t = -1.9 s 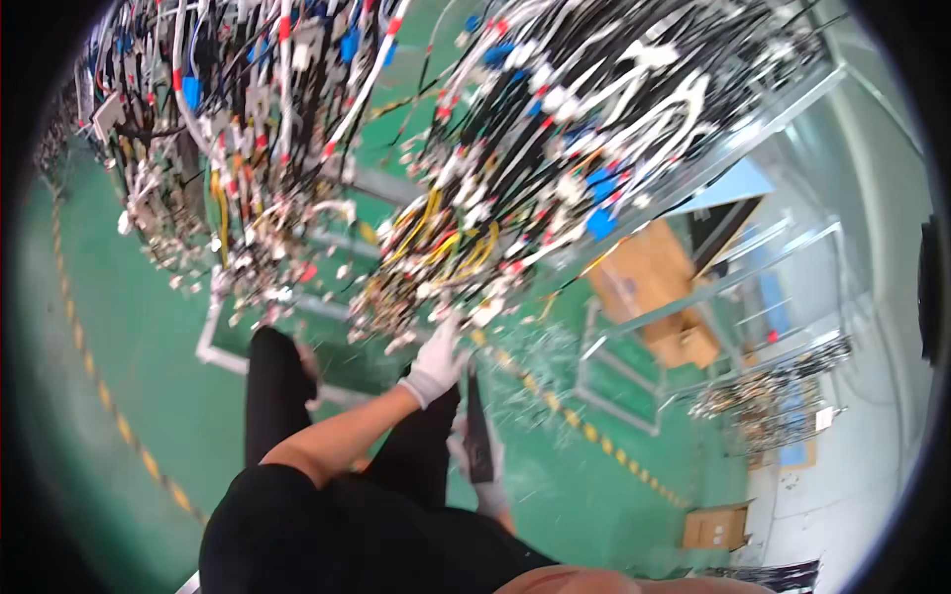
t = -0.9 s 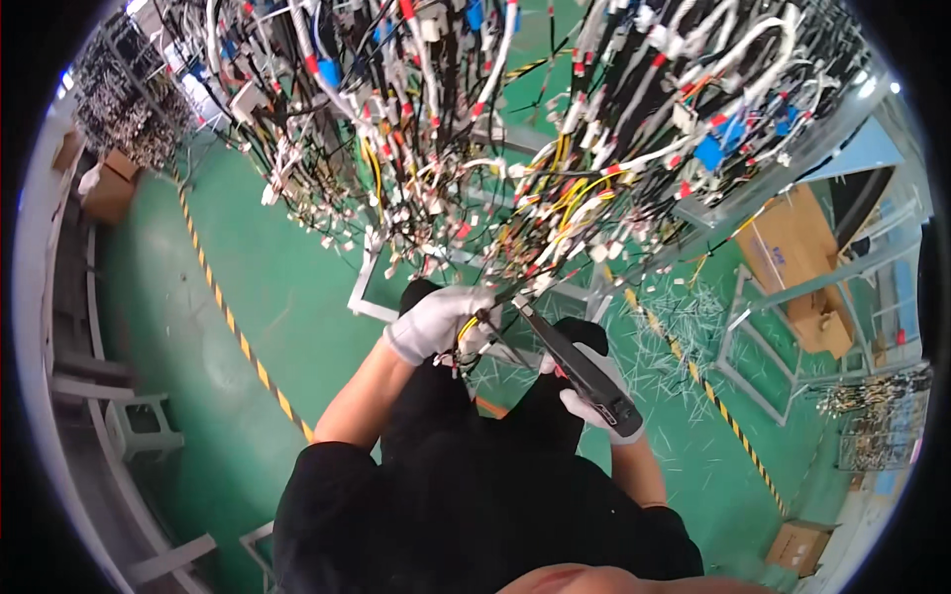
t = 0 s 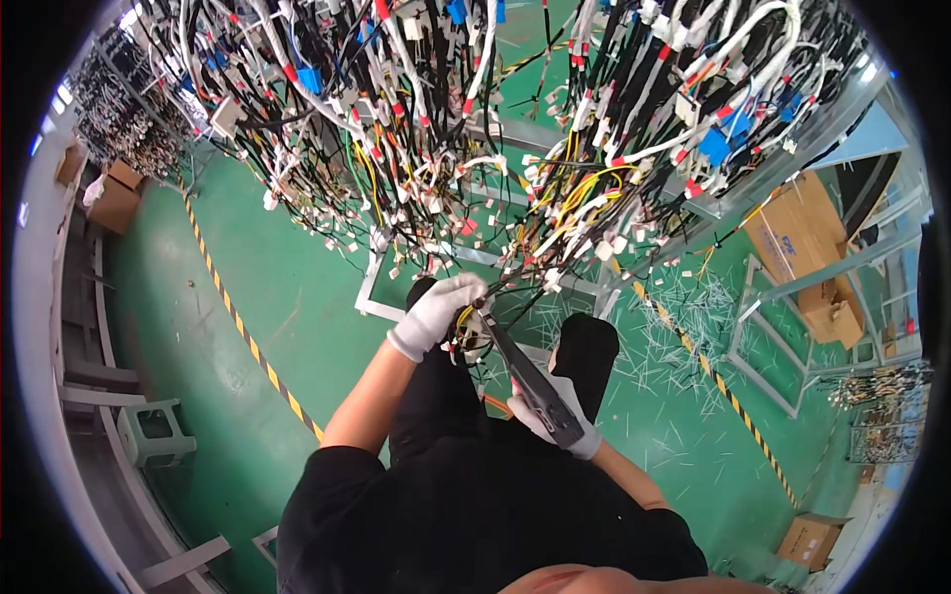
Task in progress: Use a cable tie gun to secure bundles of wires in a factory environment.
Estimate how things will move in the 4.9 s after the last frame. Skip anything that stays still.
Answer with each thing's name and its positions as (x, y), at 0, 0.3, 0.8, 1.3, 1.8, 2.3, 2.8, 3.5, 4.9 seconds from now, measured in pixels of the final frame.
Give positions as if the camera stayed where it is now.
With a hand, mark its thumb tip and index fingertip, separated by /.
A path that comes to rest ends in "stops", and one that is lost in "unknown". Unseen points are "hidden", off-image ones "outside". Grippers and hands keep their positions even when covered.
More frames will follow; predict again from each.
black cable tie gun with red trigger: (532, 382) (500, 362) (503, 351) (528, 369) (531, 374) (537, 378) (512, 392) (511, 346) (619, 351)
multicolored wire harness with white connectors: (490, 293) (480, 279) (481, 275) (495, 287) (498, 290) (501, 293) (491, 299) (528, 274) (601, 320)
left hand: (476, 289)/(479, 294) (508, 413)/(489, 352) (521, 404)/(498, 348) (473, 303)/(485, 282) (478, 308)/(491, 286) (494, 327)/(492, 290) (486, 334)/(488, 298) (526, 394)/(516, 345) (562, 298)/(567, 283)
right hand: (510, 397)/(512, 382) (489, 377)/(494, 358) (481, 366)/(487, 348) (512, 379)/(509, 353) (507, 392)/(508, 384) (513, 403)/(515, 368) (496, 406)/(499, 381) (490, 363)/(498, 350) (592, 354)/(600, 341)

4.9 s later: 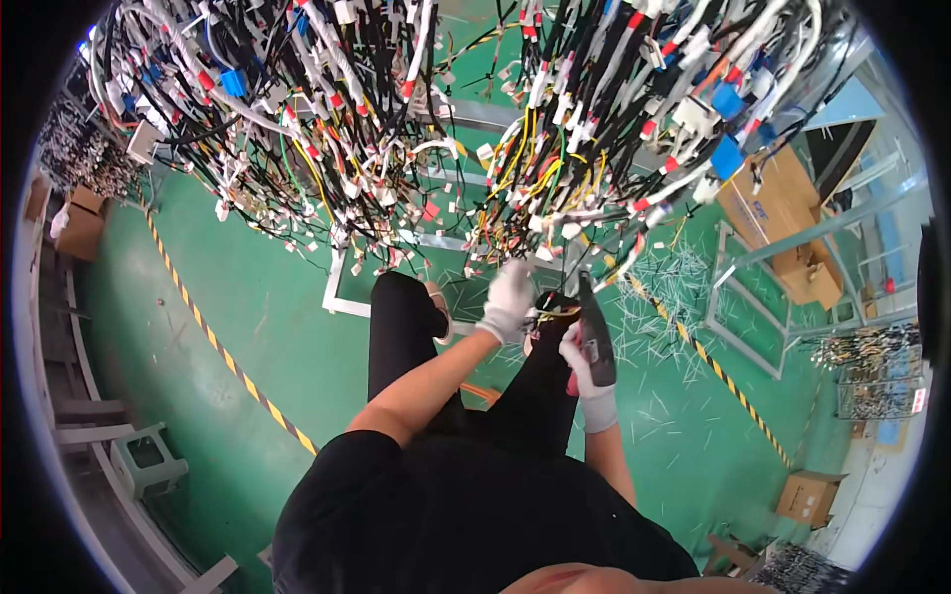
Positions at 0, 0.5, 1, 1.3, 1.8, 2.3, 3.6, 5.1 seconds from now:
black cable tie gun with red trigger: (594, 334) (576, 342) (575, 319) (575, 319) (522, 377) (512, 382) (518, 347) (558, 348)
multicolored wire harness with white connectors: hidden hidden (515, 253) (495, 267) (477, 280) (478, 274) (498, 275) hidden
left hand: (530, 281)/(534, 265) (543, 250)/(535, 238) (497, 272)/(495, 263) (466, 293)/(470, 283) (459, 316)/(462, 286) (455, 318)/(457, 286) (526, 388)/(515, 336) (513, 309)/(510, 304)
right hand: (566, 339)/(574, 325) (549, 353)/(560, 335) (542, 323)/(551, 315) (543, 327)/(546, 315) (505, 397)/(506, 367) (494, 398)/(501, 377) (501, 356)/(505, 336) (544, 355)/(562, 331)

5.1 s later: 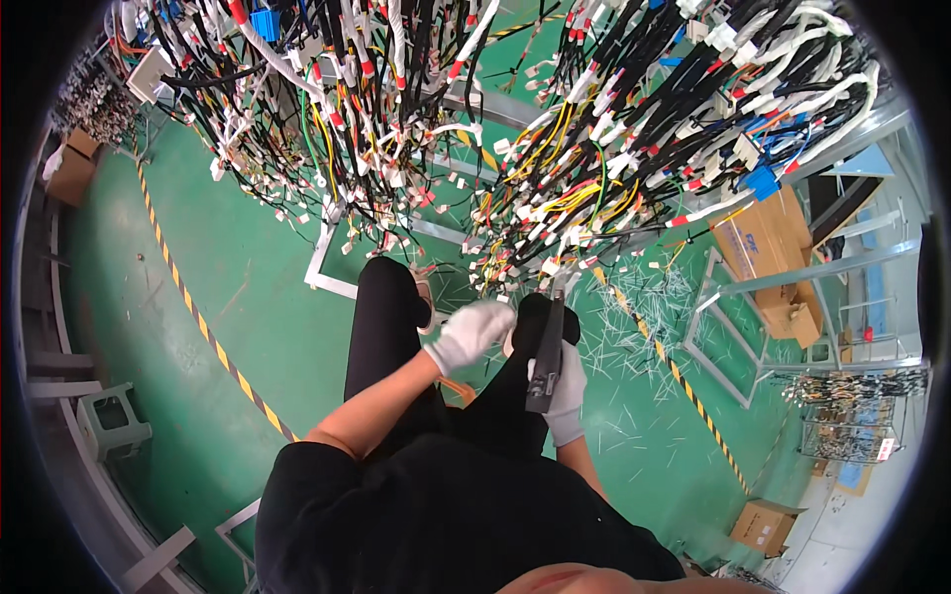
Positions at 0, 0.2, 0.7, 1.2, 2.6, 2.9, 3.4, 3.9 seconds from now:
black cable tie gun with red trigger: (548, 353) (543, 353) (539, 351) (505, 365) (489, 353) (495, 355) (492, 352) (467, 339)
multicolored wire harness with white connectors: hidden (513, 239) (434, 252) (439, 268) (456, 254) (460, 255) (463, 249) (460, 244)
left hand: (508, 309)/(504, 304) (501, 251)/(492, 224) (400, 270)/(408, 281) (409, 271)/(416, 299) (476, 390)/(475, 340) (433, 290)/(436, 260) (457, 310)/(442, 256) (493, 395)/(470, 335)
right hand: (533, 359)/(554, 338) (529, 359)/(551, 335) (514, 365)/(513, 338) (488, 385)/(478, 351) (460, 363)/(468, 344) (469, 368)/(471, 351) (470, 368)/(474, 344) (452, 353)/(462, 340)

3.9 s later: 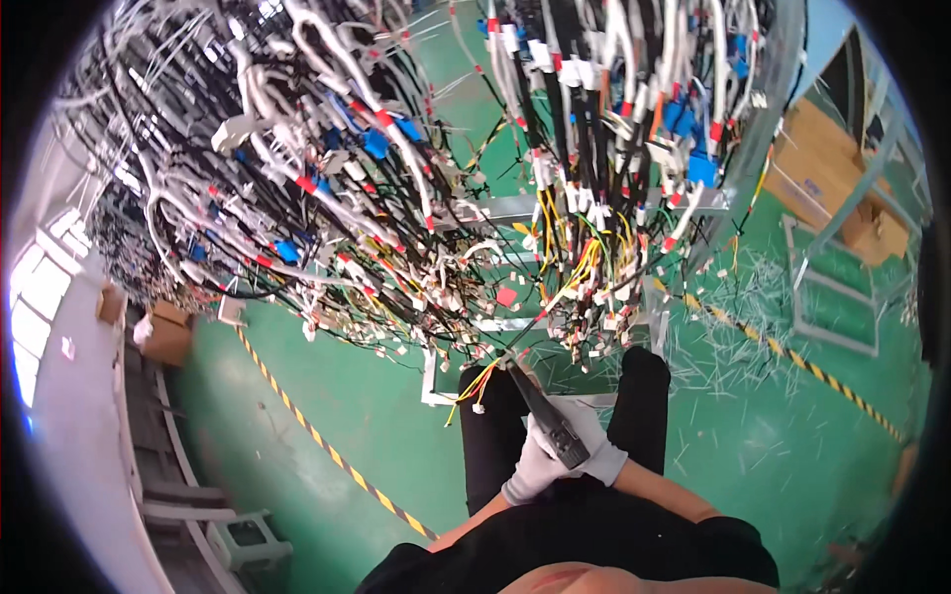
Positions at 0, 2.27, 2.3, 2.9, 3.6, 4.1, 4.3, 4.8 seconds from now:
black cable tie gun with red trigger: (545, 417) (623, 421) (626, 421) (594, 418) (655, 385) (666, 399) (669, 385) (715, 362)
multicolored wire harness with white connectors: (517, 340) (529, 360) (528, 359) (516, 341) (591, 365) hidden hidden hidden
multicolored wire harness with white connectors: hidden hidden hidden hidden hidden (621, 303) (673, 326) (717, 333)
left hand: (584, 459)/(553, 413) (511, 388)/(512, 365) (510, 388)/(511, 364) (489, 357)/(499, 339) (587, 441)/(589, 398) (617, 351)/(601, 323) (644, 409)/(638, 373) (645, 429)/(647, 417)
right hand: (534, 432)/(542, 419) (610, 463)/(587, 435) (606, 458)/(592, 437) (593, 418)/(590, 389) (620, 397)/(633, 367) (635, 420)/(641, 390) (639, 408)/(643, 380) (683, 375)/(690, 353)

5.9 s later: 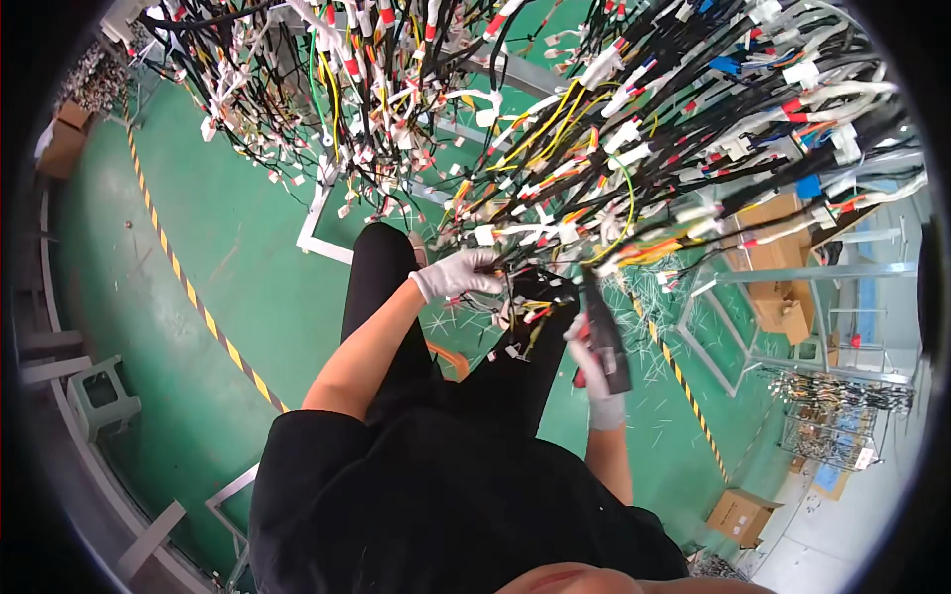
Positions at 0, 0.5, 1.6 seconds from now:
black cable tie gun with red trigger: (602, 334) (544, 369) (505, 368)
multicolored wire harness with white connectors: (528, 255) (506, 274) (482, 275)
left hand: (502, 283)/(506, 277) (472, 302)/(468, 294) (467, 306)/(459, 288)
right hand: (583, 327)/(579, 313) (528, 383)/(535, 349) (504, 377)/(509, 361)

